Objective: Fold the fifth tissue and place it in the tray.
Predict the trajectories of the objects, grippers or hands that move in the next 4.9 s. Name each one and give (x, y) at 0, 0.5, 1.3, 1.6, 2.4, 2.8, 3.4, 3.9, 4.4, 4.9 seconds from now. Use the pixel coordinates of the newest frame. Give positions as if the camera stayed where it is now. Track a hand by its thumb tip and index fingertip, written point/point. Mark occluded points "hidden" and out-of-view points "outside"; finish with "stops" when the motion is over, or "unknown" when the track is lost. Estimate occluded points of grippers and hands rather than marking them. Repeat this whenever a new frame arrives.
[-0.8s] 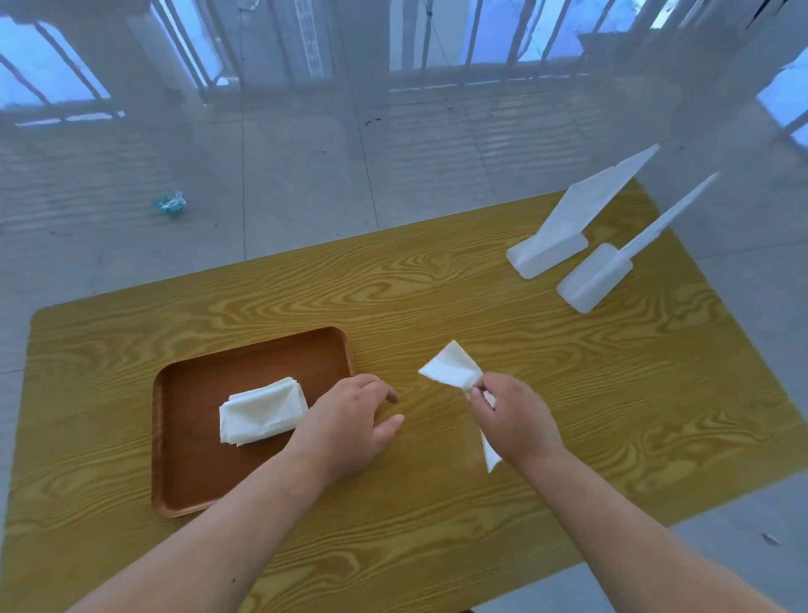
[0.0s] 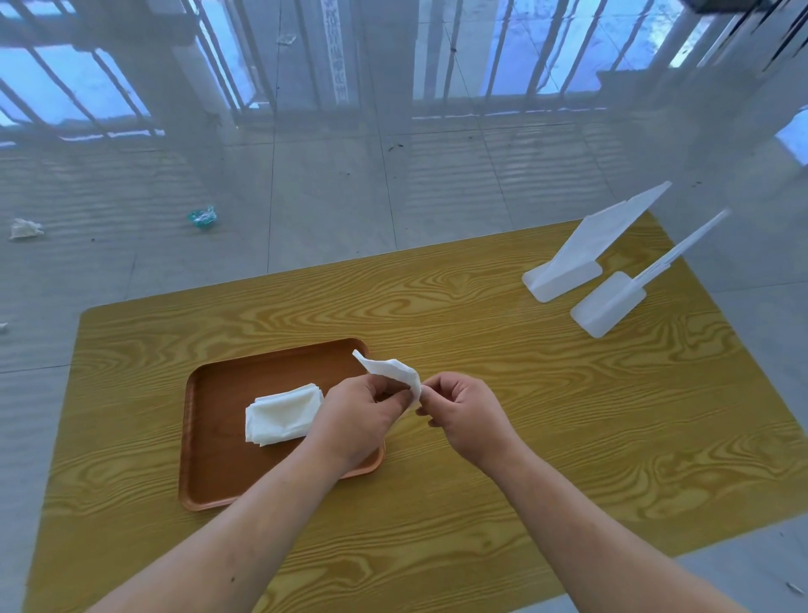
white paper tissue: (407, 382) (394, 391) (363, 387) (357, 370) (404, 410) (419, 400) (411, 386) (411, 383) (403, 376) (392, 387)
left hand: (413, 388)/(415, 393) (396, 390)/(396, 403) (360, 368)/(373, 372) (366, 375)/(366, 375) (413, 388)/(408, 396) (394, 382)/(411, 382) (368, 380)/(381, 378) (411, 386)/(428, 379) (392, 386)/(362, 337) (374, 394)/(376, 374)
right hand: (414, 388)/(412, 401) (399, 385)/(387, 398) (376, 377)/(353, 372) (369, 363)/(343, 372) (411, 397)/(388, 412) (434, 379)/(415, 393) (468, 358)/(445, 360) (416, 358)/(396, 371) (402, 380)/(404, 339) (412, 393)/(414, 341)

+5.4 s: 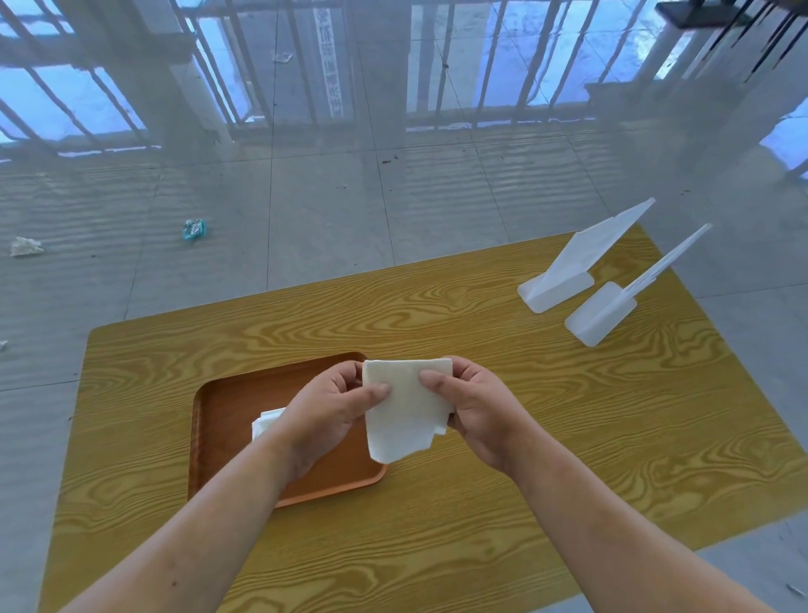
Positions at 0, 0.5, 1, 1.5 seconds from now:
white paper tissue: (405, 404) (392, 393) (293, 442) (286, 427)
left hand: (389, 385)/(389, 384) (370, 400)/(383, 379) (269, 440)/(270, 412) (280, 473)/(282, 434)
right hand: (420, 373)/(416, 379) (410, 388)/(392, 380) (330, 432)/(309, 408) (313, 464)/(302, 432)

